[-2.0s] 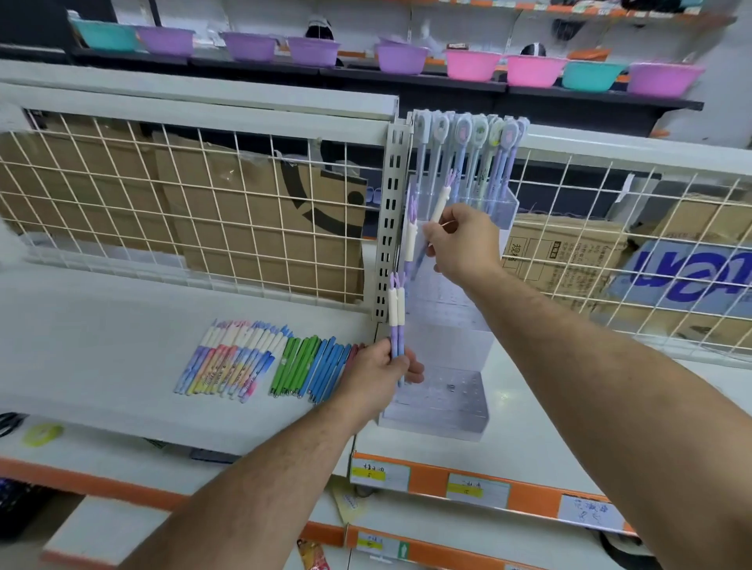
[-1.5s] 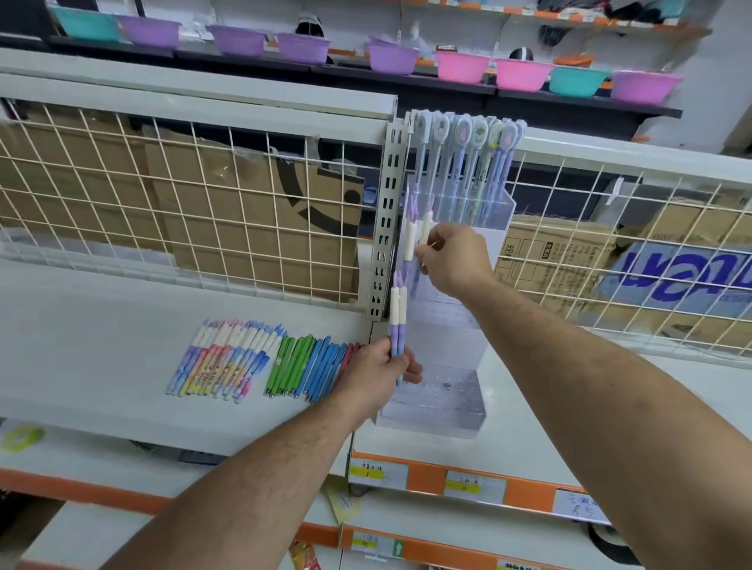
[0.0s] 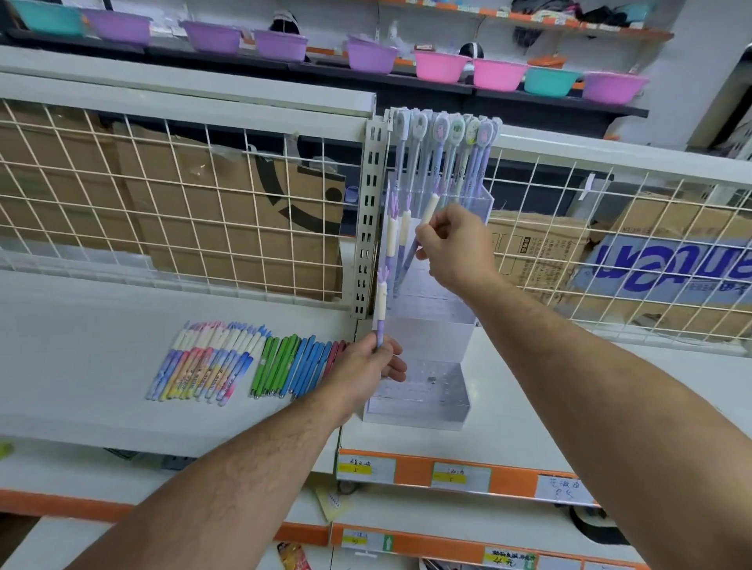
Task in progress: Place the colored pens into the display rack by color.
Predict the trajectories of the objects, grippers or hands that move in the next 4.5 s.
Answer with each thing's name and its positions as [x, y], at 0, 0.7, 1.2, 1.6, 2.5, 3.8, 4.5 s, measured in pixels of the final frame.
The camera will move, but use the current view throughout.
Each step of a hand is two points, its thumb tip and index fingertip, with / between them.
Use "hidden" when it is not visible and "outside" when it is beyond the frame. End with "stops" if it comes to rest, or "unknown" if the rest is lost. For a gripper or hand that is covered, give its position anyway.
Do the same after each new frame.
purple and white pen: [422, 229] [402, 250] [402, 250] [402, 250] hidden hidden hidden
purple and white pen: [381, 317] [382, 316] [390, 317] [421, 233] [402, 259] hidden hidden
left hand: [386, 345]/[399, 354] [386, 344]/[400, 353] [399, 342]/[407, 348] [405, 369]/[413, 373] [389, 375]/[397, 369] [160, 357]/[151, 366] [157, 362]/[144, 371]
right hand: [426, 225]/[429, 233] [410, 266]/[415, 260] [393, 313]/[400, 320] [424, 227]/[428, 237] [409, 273]/[415, 266] [241, 354]/[242, 352] [223, 360]/[212, 365]

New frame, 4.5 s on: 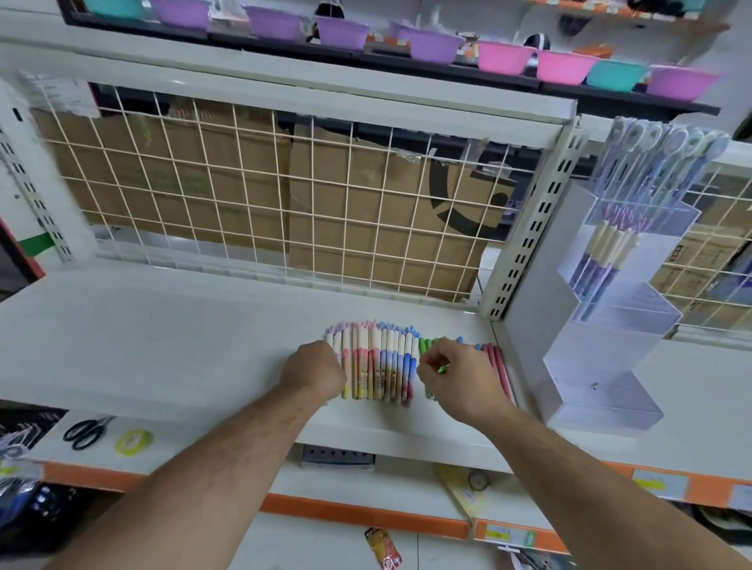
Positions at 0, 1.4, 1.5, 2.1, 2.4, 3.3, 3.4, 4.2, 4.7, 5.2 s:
purple and white pen: hidden [666, 327] [682, 302] [645, 235] [621, 256] [639, 259] [639, 259] hidden hidden hidden
purple and white pen: hidden [613, 342] [610, 338] [599, 341] [598, 342] [627, 325] [654, 290] [619, 266] stops
left hand: [331, 363]/[329, 372] [604, 359]/[629, 358] [599, 358]/[631, 358] [593, 356]/[615, 359] [593, 358]/[612, 360] [628, 362]/[625, 363] [627, 369]/[628, 364] [584, 377]/[574, 373] [588, 377]/[579, 370] [533, 381]/[526, 380]
right hand: [424, 365]/[422, 371] [645, 323]/[652, 331] [662, 298]/[667, 304] [632, 232]/[638, 239] [611, 255]/[615, 261] [628, 327]/[641, 335] [646, 293]/[657, 302] [618, 261]/[626, 269] [629, 300]/[638, 306] [560, 375]/[553, 368]

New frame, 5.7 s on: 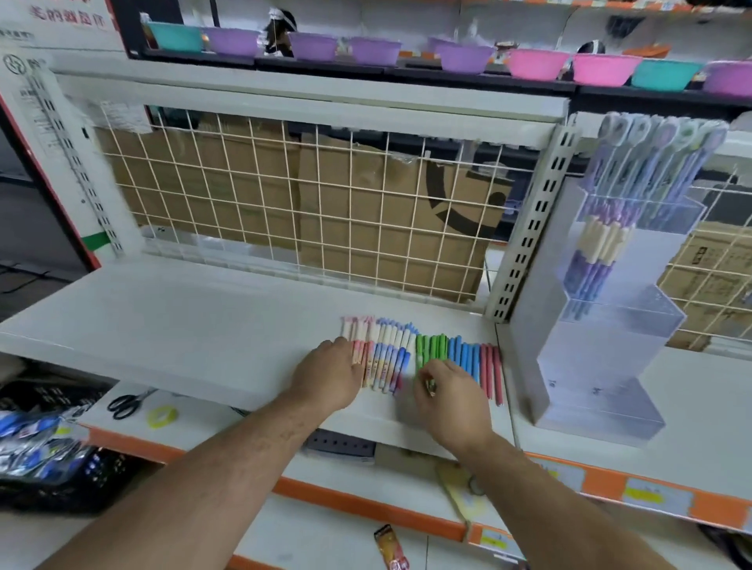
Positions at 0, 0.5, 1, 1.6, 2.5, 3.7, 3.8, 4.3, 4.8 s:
pink and white pen: hidden hidden hidden [436, 328] [701, 288] [630, 258] [630, 258] [641, 258] [641, 258]
pink and white pen: hidden hidden hidden [416, 328] [597, 336] [588, 334] [589, 335] [601, 339] [669, 245]
pink and white pen: hidden hidden hidden [411, 332] [583, 338] [575, 336] [575, 336] [580, 339] [573, 336]
left hand: [356, 359]/[345, 358] [342, 362]/[331, 362] [324, 352]/[329, 348] [418, 351]/[426, 357] [598, 353]/[614, 365] [587, 358]/[606, 367] [588, 358]/[606, 366] [593, 364]/[617, 365] [589, 370]/[609, 367]
right hand: [417, 379]/[421, 384] [411, 380]/[415, 383] [411, 380]/[416, 386] [435, 335]/[432, 340] [672, 291]/[676, 303] [610, 266]/[623, 276] [611, 267]/[622, 277] [611, 342]/[613, 345] [667, 235]/[667, 245]

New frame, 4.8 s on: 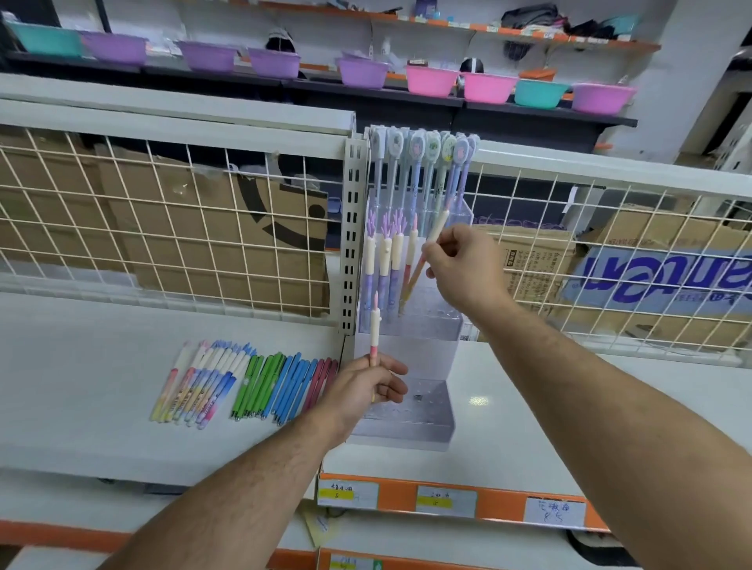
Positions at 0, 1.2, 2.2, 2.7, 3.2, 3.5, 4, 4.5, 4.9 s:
pink and white pen: [427, 253] [409, 266] hidden hidden hidden hidden hidden hidden hidden
pink and white pen: [374, 346] [391, 339] [409, 278] [410, 278] [409, 273] [409, 273] [409, 273] hidden hidden
left hand: [387, 379]/[405, 374] [400, 364]/[413, 374] [384, 390]/[390, 384] [384, 391]/[390, 386] [388, 389]/[390, 377] [376, 394]/[373, 377] [306, 401]/[306, 394] [169, 405]/[171, 404] [174, 394]/[156, 387]
right hand: [431, 242]/[429, 252] [387, 347]/[399, 354] [410, 281]/[415, 294] [407, 280]/[416, 293] [407, 307]/[416, 309] [398, 357]/[402, 350] [338, 379]/[346, 378] [212, 406]/[218, 412] [207, 416]/[213, 426]

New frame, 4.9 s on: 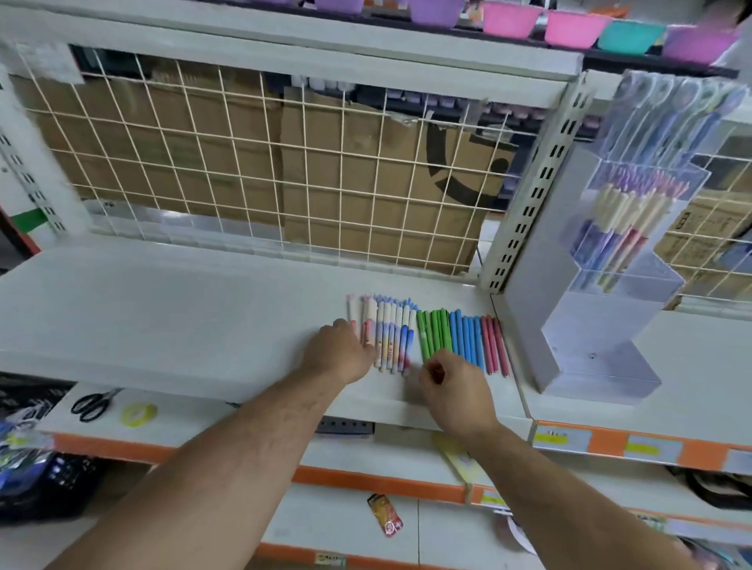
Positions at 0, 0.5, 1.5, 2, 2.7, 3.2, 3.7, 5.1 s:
pink and white pen: hidden hidden hidden [602, 315] [688, 214] [650, 202] [630, 227] [664, 225]
pink and white pen: hidden hidden hidden [597, 307] [604, 302] [602, 301] [607, 301] [702, 207]
left hand: [370, 344]/[344, 337] [352, 347]/[337, 341] [451, 325]/[455, 342] [597, 339]/[608, 346] [600, 331]/[605, 337] [596, 329]/[605, 336] [600, 331]/[610, 337] [597, 330]/[612, 335]
right hand: [420, 366]/[425, 375] [419, 366]/[421, 377] [460, 311]/[463, 327] [608, 316]/[616, 326] [698, 219]/[699, 226] [658, 202]/[662, 212] [635, 229]/[643, 238] [704, 194]/[713, 205]

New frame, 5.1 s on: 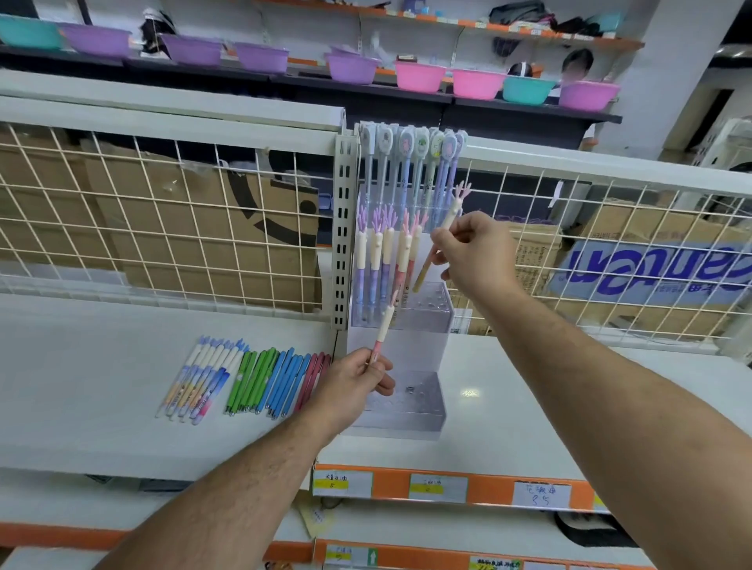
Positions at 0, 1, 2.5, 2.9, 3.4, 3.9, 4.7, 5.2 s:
pink and white pen: [438, 241] [411, 266] hidden hidden hidden hidden hidden hidden
pink and white pen: [380, 341] [380, 341] [415, 277] [415, 278] [410, 278] stops
left hand: [377, 363]/[390, 368] [379, 363]/[391, 371] [387, 388]/[383, 378] [385, 387]/[383, 378] [386, 388]/[383, 380] [387, 388]/[382, 379] [342, 386]/[336, 377] [203, 391]/[203, 387]
right hand: [438, 228]/[446, 238] [409, 270]/[420, 274] [416, 268]/[423, 281] [416, 270]/[422, 286] [411, 269]/[427, 292] [411, 293]/[425, 307] [359, 374]/[362, 362] [231, 398]/[237, 398]

